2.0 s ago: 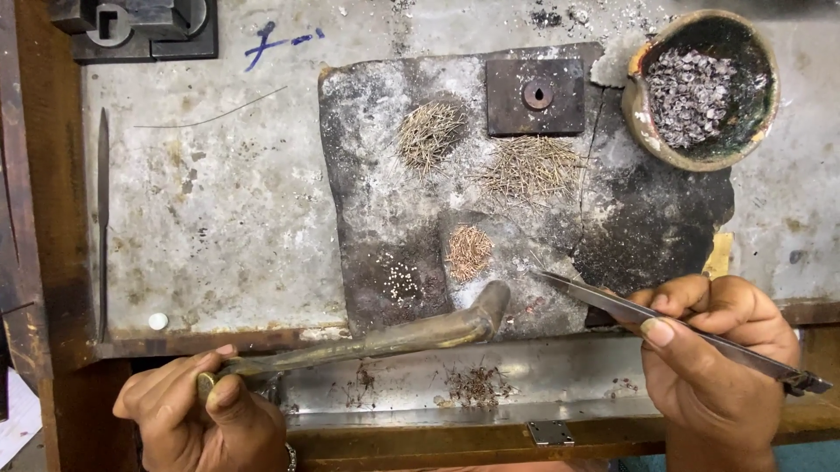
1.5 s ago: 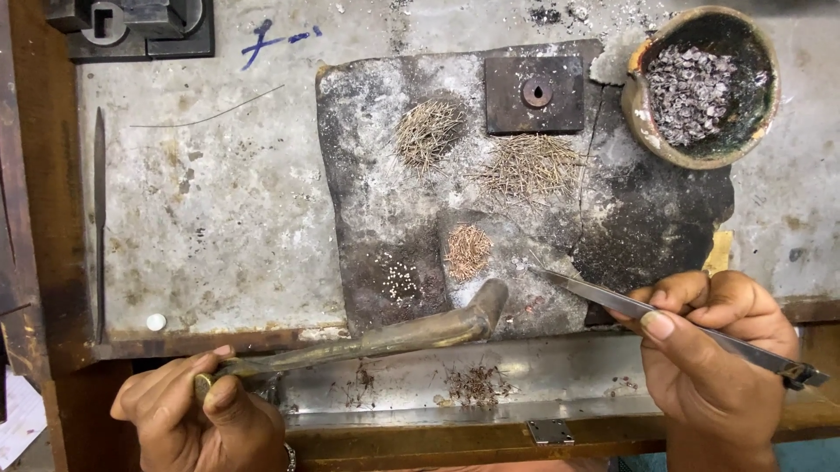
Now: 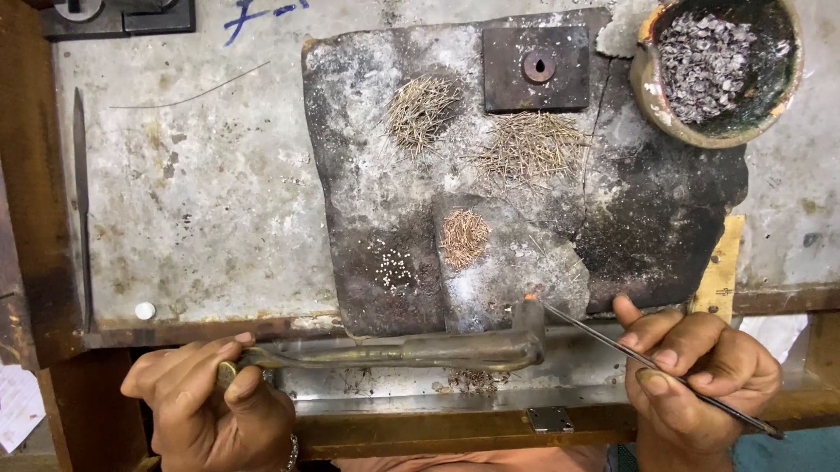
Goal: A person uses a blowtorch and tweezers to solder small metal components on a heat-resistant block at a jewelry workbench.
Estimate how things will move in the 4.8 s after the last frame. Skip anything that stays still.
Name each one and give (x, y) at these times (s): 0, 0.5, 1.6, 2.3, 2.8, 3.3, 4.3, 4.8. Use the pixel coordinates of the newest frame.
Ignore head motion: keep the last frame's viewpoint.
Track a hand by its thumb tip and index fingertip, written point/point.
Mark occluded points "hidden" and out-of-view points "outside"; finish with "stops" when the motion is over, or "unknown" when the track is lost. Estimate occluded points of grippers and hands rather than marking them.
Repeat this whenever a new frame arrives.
brass blowtorch: (394, 351) (394, 353) (398, 349) (378, 348) (370, 347) (369, 345) (406, 344) (396, 344)
left hand: (238, 369)/(231, 353) (233, 370)/(227, 353) (248, 366)/(236, 349) (216, 368)/(210, 354) (206, 375)/(197, 355) (206, 374)/(196, 355) (252, 358)/(243, 344) (239, 368)/(226, 353)

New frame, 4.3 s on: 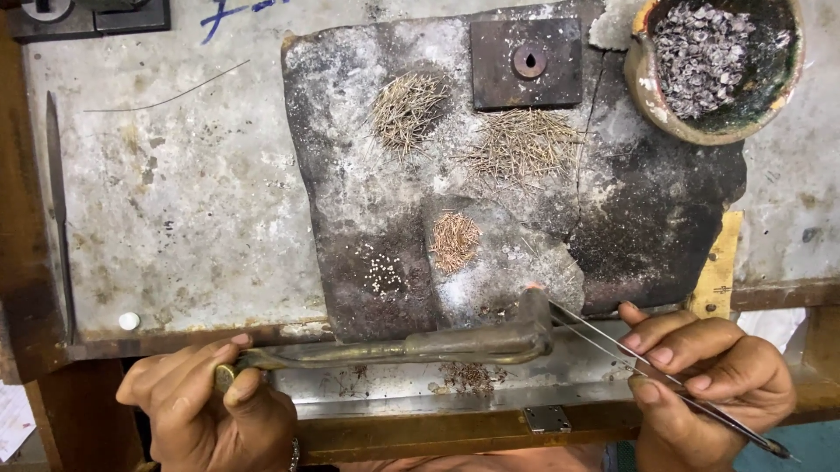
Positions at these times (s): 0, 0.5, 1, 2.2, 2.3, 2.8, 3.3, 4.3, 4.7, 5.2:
brass blowtorch: (398, 350) (388, 351) (351, 351) (352, 346) (354, 347) (374, 347) (395, 351) (397, 354) (397, 352) (381, 353)
long steel tweezers: (667, 380) (664, 376) (688, 388) (689, 357) (702, 370) (688, 376) (671, 382) (666, 375) (668, 376) (673, 389)
left hand: (239, 369)/(230, 354) (225, 380)/(212, 363) (154, 389)/(163, 376) (172, 384)/(172, 371) (182, 389)/(180, 372) (212, 380)/(204, 363) (236, 376)/(227, 353) (236, 376)/(226, 356) (235, 372)/(230, 354) (218, 378)/(209, 363)
right hand: (642, 382)/(696, 386) (642, 383)/(699, 389) (681, 402)/(742, 406) (679, 358)/(730, 372) (689, 372)/(733, 385) (673, 378)/(715, 390) (657, 395)/(702, 398) (650, 381)/(700, 393) (658, 384)/(702, 398) (664, 391)/(704, 409)

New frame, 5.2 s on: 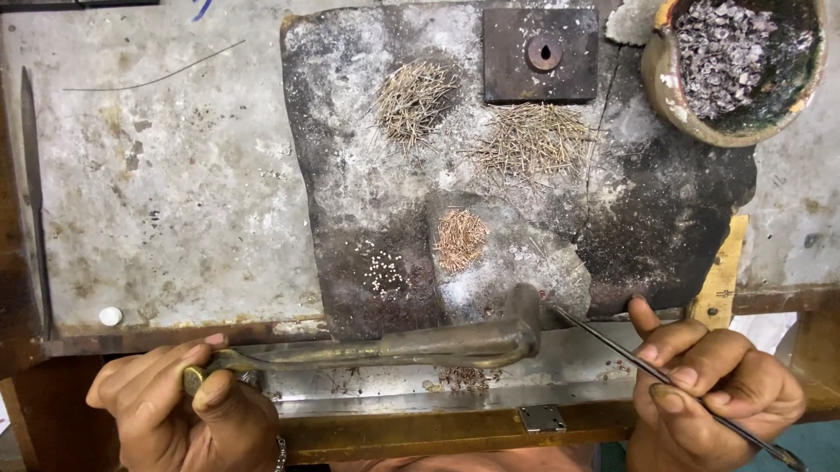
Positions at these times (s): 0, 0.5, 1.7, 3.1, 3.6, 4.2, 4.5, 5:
brass blowtorch: (381, 351) (399, 355) (401, 355) (359, 348) stops
long steel tweezers: (677, 389) (676, 383) (670, 380) (667, 392) (700, 403) (626, 373) (623, 370) (742, 366)
left hand: (209, 379)/(198, 363) (233, 372)/(226, 353) (236, 366)/(228, 351) (178, 385)/(173, 364) (186, 378)/(178, 360) (178, 380)/(172, 362) (178, 387)/(169, 369) (181, 389)/(172, 367)
right hand: (667, 391)/(710, 410) (666, 388)/(708, 404) (660, 390)/(703, 403) (656, 400)/(705, 409) (672, 438)/(735, 416) (639, 448)/(643, 351) (648, 448)/(639, 343) (728, 365)/(770, 371)

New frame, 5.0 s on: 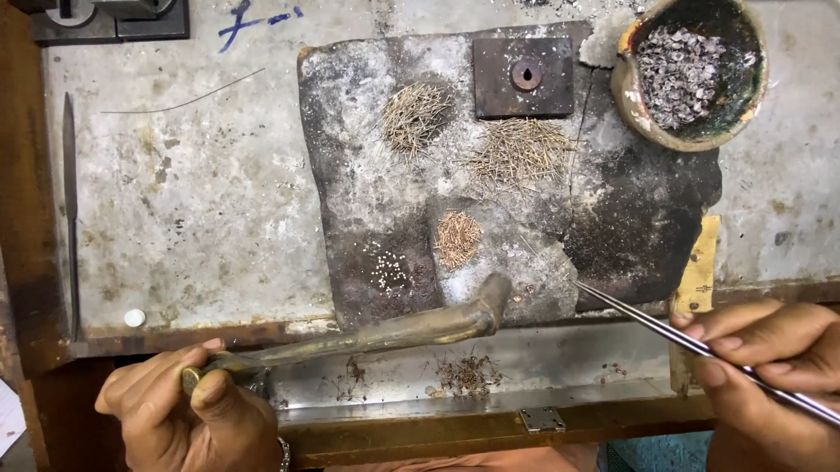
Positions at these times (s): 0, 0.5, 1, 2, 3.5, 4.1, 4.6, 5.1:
brass blowtorch: (365, 338) (377, 336) (399, 343) (397, 359) (402, 361) (402, 358) (403, 357) (376, 352)
long steel tweezers: (715, 357) (696, 341) (662, 332) (652, 328) stops
left hand: (205, 376)/(196, 358) (224, 369)/(214, 357) (247, 361)/(236, 344) (224, 372)/(214, 358) (230, 368)/(233, 357) (230, 358)/(237, 353) (236, 364)/(232, 352) (212, 371)/(202, 360)
right hand: (703, 356)/(740, 359) (676, 344)/(718, 352) (659, 339)/(695, 345) (655, 336)/(690, 334) (650, 342)/(686, 342) stops

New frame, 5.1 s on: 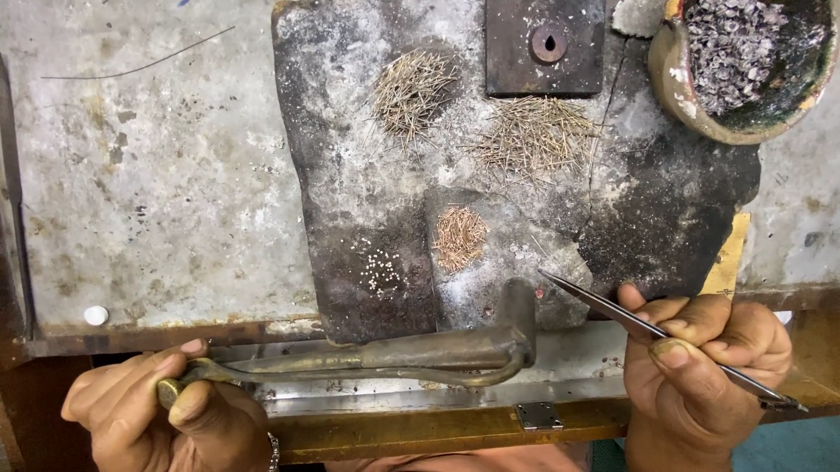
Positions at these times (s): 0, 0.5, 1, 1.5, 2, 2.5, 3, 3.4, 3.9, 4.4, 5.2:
brass blowtorch: (367, 358) (348, 343) (341, 344) (339, 338) (361, 334) (374, 352) (379, 357) (384, 373) stops
long steel tweezers: (669, 341) (650, 438) outside (699, 369) (689, 409) (677, 346) (670, 358) (664, 363) stops
left hand: (178, 387)/(170, 371) (161, 392)/(156, 367) (153, 398)/(148, 384) (152, 400)/(142, 377) (192, 394)/(172, 372) (198, 384)/(188, 360) (199, 377)/(193, 358) (195, 389)/(189, 367) (190, 378)/(193, 364) stops
right hand: (670, 349)/(712, 356) (637, 454)/(692, 446) outside (648, 361)/(721, 376) (659, 420)/(731, 434) (664, 346)/(707, 357) (672, 359)/(703, 372) (665, 362)/(704, 373) stops

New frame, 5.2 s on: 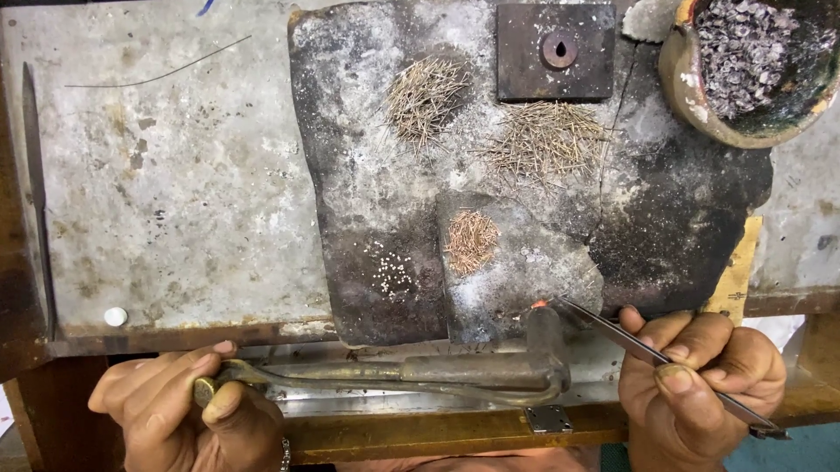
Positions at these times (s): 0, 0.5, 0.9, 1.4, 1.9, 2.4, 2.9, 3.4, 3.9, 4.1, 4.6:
brass blowtorch: (396, 374) (370, 369) (352, 356) (336, 338) (328, 326) (328, 331) (329, 334) (329, 337) (330, 339) (332, 341) (364, 345)
long steel tweezers: (671, 367) (671, 368) (634, 431) (654, 461) (725, 316) (739, 344) (727, 432) (705, 417) (682, 405) (657, 419) (642, 439)
left hand: (212, 381)/(212, 365) (184, 389)/(176, 372) (168, 397)/(170, 374) (152, 411)/(150, 385) (157, 406)/(151, 380) (152, 407)/(146, 387) (148, 408)/(142, 386) (144, 402)/(146, 383) (145, 404)/(141, 388) (153, 404)/(139, 391) (195, 397)/(178, 382)
right hand: (671, 371)/(714, 380) (673, 372)/(715, 379) (606, 436)/(649, 431) outside/(680, 471) (663, 287)/(722, 323) (679, 314)/(717, 348) (709, 429)/(791, 463) (670, 426)/(749, 444) (639, 394)/(703, 431) (610, 398)/(679, 460) (644, 456)/outside

